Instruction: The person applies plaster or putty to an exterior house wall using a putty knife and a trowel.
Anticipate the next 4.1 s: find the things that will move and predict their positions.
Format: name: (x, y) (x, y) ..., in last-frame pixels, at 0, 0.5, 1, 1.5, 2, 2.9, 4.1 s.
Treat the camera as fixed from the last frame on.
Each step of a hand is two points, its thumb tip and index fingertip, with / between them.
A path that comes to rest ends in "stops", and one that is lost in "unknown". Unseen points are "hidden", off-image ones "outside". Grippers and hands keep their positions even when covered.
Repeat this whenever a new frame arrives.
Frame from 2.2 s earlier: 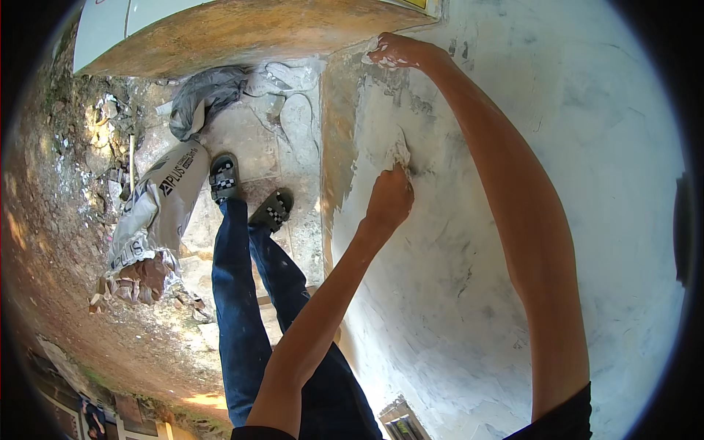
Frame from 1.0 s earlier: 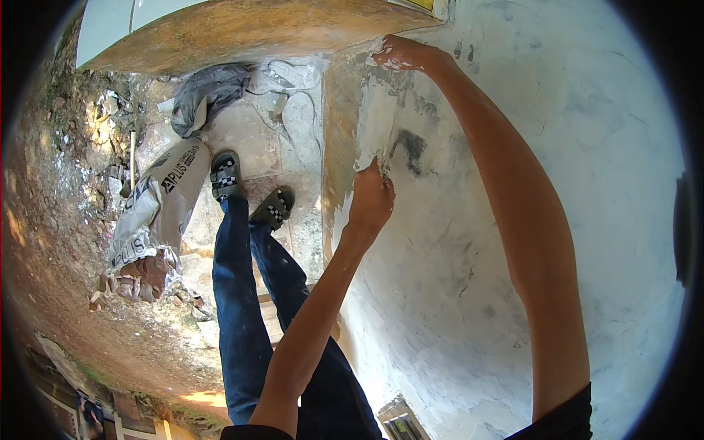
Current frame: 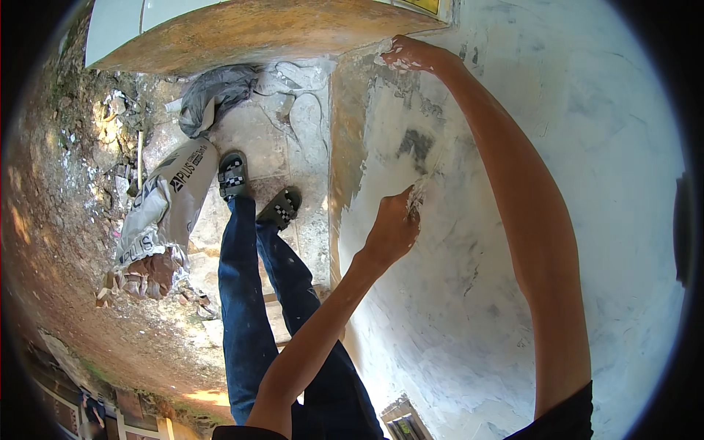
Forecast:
plaster-covered wide putty knife: (422, 185) (389, 144) (401, 142) (357, 138) (417, 168) (349, 141) (406, 166)
left hand: (411, 211)/(422, 190) (359, 148)/(359, 134) (385, 147)/(383, 140) (347, 150)/(351, 142) (402, 197)/(407, 185) (350, 162)/(355, 151) (392, 194)/(404, 181)

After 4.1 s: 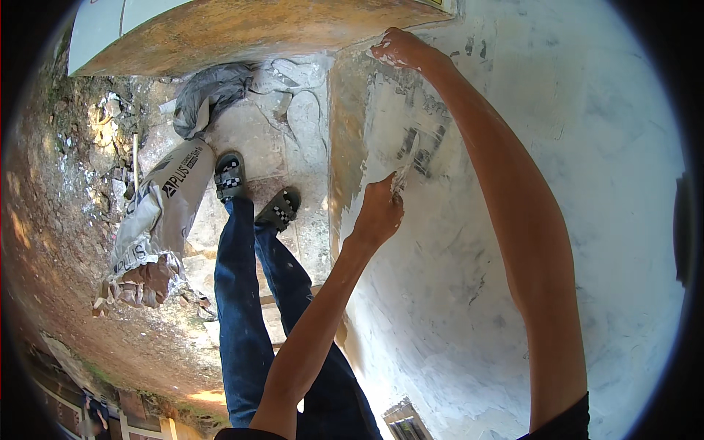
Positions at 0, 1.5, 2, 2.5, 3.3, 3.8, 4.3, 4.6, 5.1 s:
plaster-covered wide putty knife: (405, 167) (413, 161) (367, 127) (412, 154) (440, 181) (410, 154) (384, 156) (392, 146) (351, 134)
left hand: (390, 197)/(403, 183) (407, 198)/(412, 182) (361, 152)/(371, 139) (408, 189)/(414, 173) (429, 226)/(432, 198) (405, 184)/(410, 171) (365, 168)/(366, 149) (377, 156)/(380, 144) (345, 151)/(351, 147)
right hand: (367, 56)/(380, 43) (365, 68)/(380, 60) (361, 57)/(369, 49) (358, 54)/(375, 42) (359, 51)/(375, 46) (481, 172)/(480, 153) (429, 269)/(432, 255) (401, 280)/(409, 264) (399, 275)/(388, 264)

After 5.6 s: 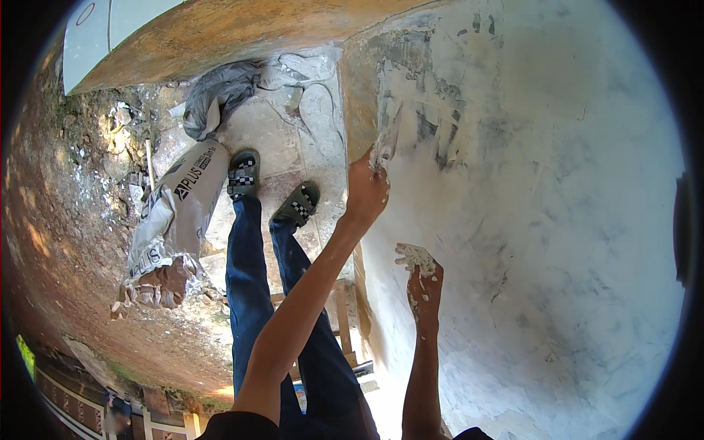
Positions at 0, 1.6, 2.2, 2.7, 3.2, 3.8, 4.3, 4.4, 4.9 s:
plaster-covered wide putty knife: (386, 140) (356, 103) (358, 100) (434, 157) (448, 161) (453, 157) (447, 151) (469, 168) (347, 150)
left hand: (384, 169)/(390, 150) (351, 119)/(352, 106) (366, 120)/(366, 102) (423, 191)/(428, 168) (441, 204)/(439, 175) (456, 203)/(453, 176) (444, 186)/(445, 164) (460, 212)/(462, 186) (338, 188)/(338, 174)
right hand: (410, 273)/(422, 258) (459, 281)/(482, 261) (461, 281)/(485, 261) (493, 277)/(516, 261) (491, 258)/(515, 238) (501, 256)/(519, 240) (509, 277)/(529, 260) (512, 286)/(534, 271) (508, 299)/(527, 280)

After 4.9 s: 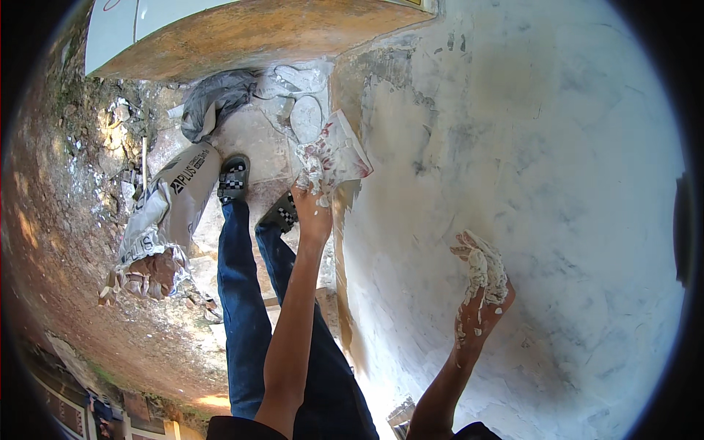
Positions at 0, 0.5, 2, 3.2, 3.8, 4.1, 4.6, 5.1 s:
plaster-covered wide putty knife: (332, 155) (287, 141) (299, 131) (419, 143) (353, 139) (409, 164) (355, 103) (395, 166)
left hand: (323, 190)/(323, 177) (280, 156)/(283, 151) (293, 145)/(295, 140) (420, 172)/(419, 160) (357, 158)/(355, 144) (415, 192)/(411, 173) (353, 129)/(346, 113) (390, 193)/(396, 168)
right hand: (479, 286)/(497, 269) (444, 284)/(465, 261) (329, 219)/(335, 206) (367, 262)/(382, 240) (397, 273)/(394, 256) (431, 296)/(443, 274) (427, 291)/(434, 266) (476, 309)/(492, 293)

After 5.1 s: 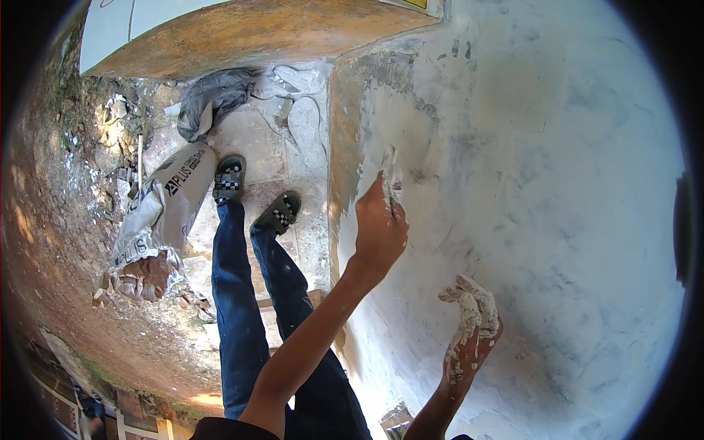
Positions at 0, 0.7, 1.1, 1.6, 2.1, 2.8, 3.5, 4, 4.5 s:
plaster-covered wide putty knife: (392, 174) (386, 184) (430, 177) (368, 141) (386, 157) (449, 144) (456, 154) (405, 145) (365, 99)
left hand: (386, 202)/(393, 176) (388, 212)/(392, 194) (433, 210)/(426, 190) (367, 167)/(372, 156) (387, 189)/(392, 167) (441, 183)/(443, 155) (452, 201)/(450, 175) (408, 179)/(404, 164) (377, 130)/(382, 123)
right hand: (470, 319)/(487, 303) (489, 340)/(503, 324) (474, 340)/(493, 324) (474, 341)/(492, 318) (482, 346)/(501, 324) (477, 336)/(493, 317) (471, 332)/(489, 311) (464, 329)/(481, 307) (471, 332)/(490, 311)

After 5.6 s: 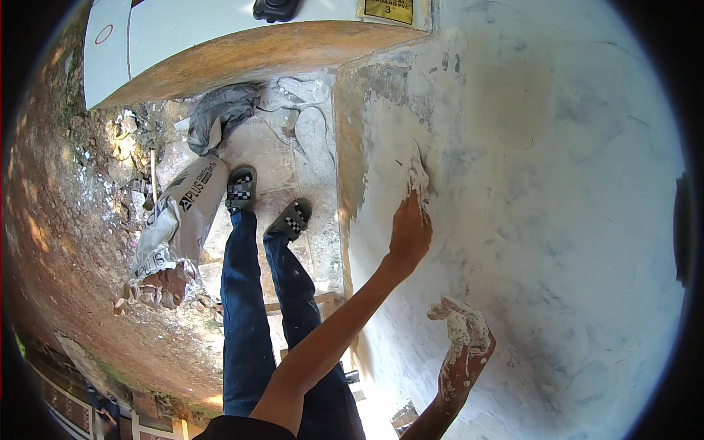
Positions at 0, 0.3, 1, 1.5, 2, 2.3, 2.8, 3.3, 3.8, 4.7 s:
plaster-covered wide putty knife: (418, 174) (406, 210) (390, 194) (427, 216) (435, 177) (386, 187) (440, 204) (399, 161) (353, 130) (294, 153)
left hand: (420, 213)/(415, 195) (404, 240)/(408, 214) (389, 217)/(394, 195) (420, 246)/(424, 219) (435, 213)/(433, 195) (387, 218)/(389, 193) (432, 237)/(433, 211) (398, 187)/(400, 171) (352, 146)/(356, 137) (297, 205)/(272, 172)
right hand: (462, 344)/(480, 324) (461, 350)/(483, 328) (453, 346)/(477, 326) (452, 345)/(470, 327) (450, 351)/(471, 331) (451, 355)/(472, 334) (449, 348)/(468, 330) (443, 346)/(463, 328) (457, 341)/(479, 322) (408, 282)/(406, 265)

